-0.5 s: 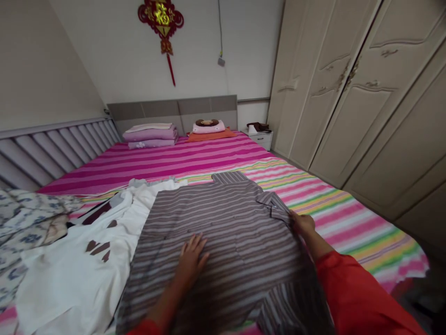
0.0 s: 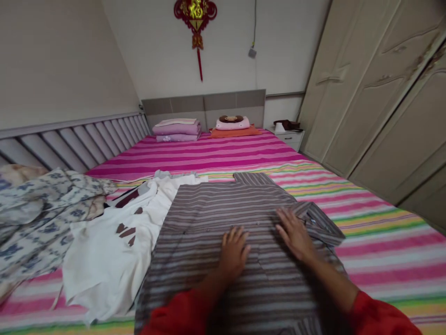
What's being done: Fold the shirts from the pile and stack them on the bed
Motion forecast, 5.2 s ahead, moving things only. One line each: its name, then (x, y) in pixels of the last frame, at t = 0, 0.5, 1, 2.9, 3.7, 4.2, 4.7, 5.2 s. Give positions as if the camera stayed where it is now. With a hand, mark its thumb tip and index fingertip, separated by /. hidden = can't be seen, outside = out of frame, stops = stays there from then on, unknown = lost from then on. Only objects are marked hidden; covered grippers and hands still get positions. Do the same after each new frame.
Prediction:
gray striped short-sleeved shirt: (233, 247) (233, 247) (233, 247) (234, 252) (238, 253) (236, 224) (228, 222) (228, 223)
left hand: (248, 247)/(249, 234) (187, 202)/(183, 196) (220, 196)/(218, 190) (161, 314)/(149, 293) (149, 321)/(149, 312) (148, 256)/(150, 258) (188, 245)/(192, 237) (165, 261)/(180, 242)
right hand: (282, 224)/(279, 212) (282, 229)/(284, 219) (283, 230)/(285, 219) outside/(360, 323) outside (326, 218)/(324, 220) (274, 225)/(269, 211) (316, 257)/(294, 235)

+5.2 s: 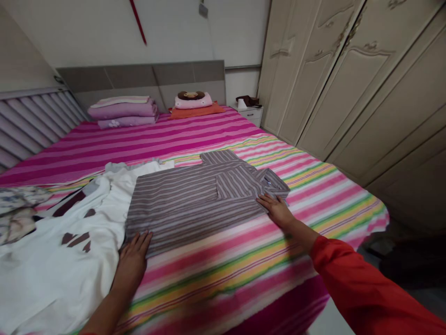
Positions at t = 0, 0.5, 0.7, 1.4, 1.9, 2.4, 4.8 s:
gray striped short-sleeved shirt: (201, 203) (206, 216) (210, 233) (219, 233) (219, 233) (219, 233) (231, 241)
left hand: (137, 255)/(151, 233) (131, 298)/(147, 268) (125, 333)/(147, 295) (190, 264)/(191, 246) (193, 232)/(196, 219) (166, 204)/(167, 198) (150, 220)/(151, 209)
right hand: (271, 210)/(255, 198) (293, 237)/(273, 222) (305, 255)/(282, 240) (245, 230)/(243, 216) (236, 221)/(238, 208) (237, 217)/(239, 204) (288, 216)/(274, 218)

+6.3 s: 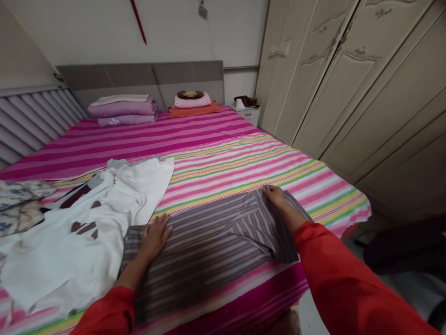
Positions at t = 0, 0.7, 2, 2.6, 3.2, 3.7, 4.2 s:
gray striped short-sleeved shirt: (216, 247) (214, 247) (215, 231) (225, 228) stops
left hand: (169, 227)/(170, 217) (153, 228)/(148, 231) (173, 235)/(168, 226) (228, 216)/(228, 206) (194, 210)/(192, 201) (176, 222)/(174, 213) (150, 249)/(148, 237)
right hand: (263, 187)/(264, 191) (260, 196)/(263, 193) (249, 247)/(248, 249) (250, 201)/(249, 194) (244, 193)/(242, 185) (243, 207)/(245, 197) (248, 222)/(250, 210)

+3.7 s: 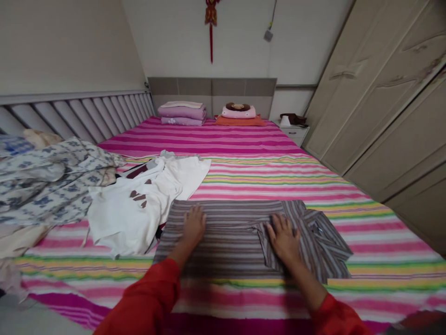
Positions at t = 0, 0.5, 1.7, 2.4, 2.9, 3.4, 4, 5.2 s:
gray striped short-sleeved shirt: (251, 238) (251, 238) (245, 241) (245, 241) (273, 237) (272, 238) (273, 241) (270, 238)
left hand: (203, 215)/(203, 207) (178, 230)/(178, 219) (170, 220)/(169, 230) (172, 220)/(175, 224) (239, 205)/(235, 197) (223, 270)/(230, 243) (218, 201)/(220, 196) (228, 211)/(229, 202)
right hand: (271, 225)/(274, 215) (273, 242)/(277, 231) (273, 241)/(276, 230) (226, 207)/(225, 202) (248, 209)/(230, 207) (246, 207)/(235, 206) (246, 220)/(243, 211) (234, 210)/(235, 203)

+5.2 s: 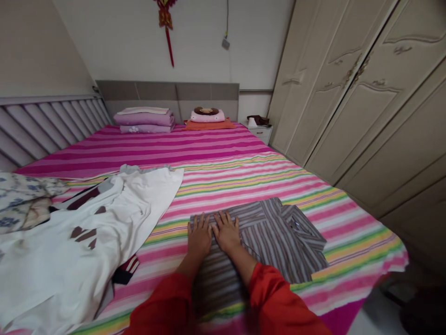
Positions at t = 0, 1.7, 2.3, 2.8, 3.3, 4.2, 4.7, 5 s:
gray striped short-sleeved shirt: (254, 247) (252, 244) (242, 248) (234, 249) (226, 251) (224, 255) stops
left hand: (208, 226)/(208, 215) (255, 250)/(250, 233) (234, 221)/(250, 223) (232, 230)/(237, 231) (211, 242)/(219, 242) (209, 228)/(204, 231) (259, 236)/(261, 229) (246, 217)/(246, 210)
right hand: (214, 224)/(214, 215) (306, 233)/(304, 238) (267, 230)/(260, 208) (230, 271)/(227, 241) (241, 274)/(241, 251) (245, 258)/(242, 240) (245, 261)/(244, 242) (246, 261)/(244, 241)

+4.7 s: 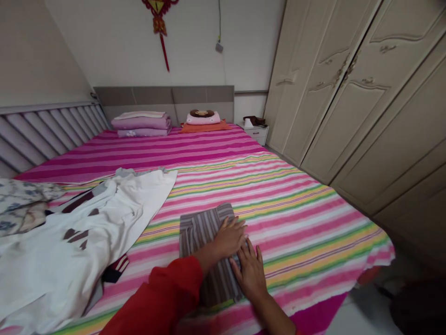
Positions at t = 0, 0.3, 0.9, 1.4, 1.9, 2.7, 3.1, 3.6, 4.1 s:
left hand: (245, 233)/(248, 227) (235, 216)/(236, 209) (255, 266)/(255, 247) (254, 299)/(257, 281) outside/(248, 317) (213, 228)/(214, 218) (198, 219)/(196, 215) (199, 214)/(198, 218) (218, 228)/(221, 218)
right hand: (232, 258)/(232, 240) (233, 259)/(232, 240) (242, 233)/(237, 224) (214, 222)/(213, 212) (224, 222)/(224, 212) (227, 249)/(227, 234) (220, 267)/(226, 244) (209, 298)/(200, 271) (209, 285)/(206, 260)

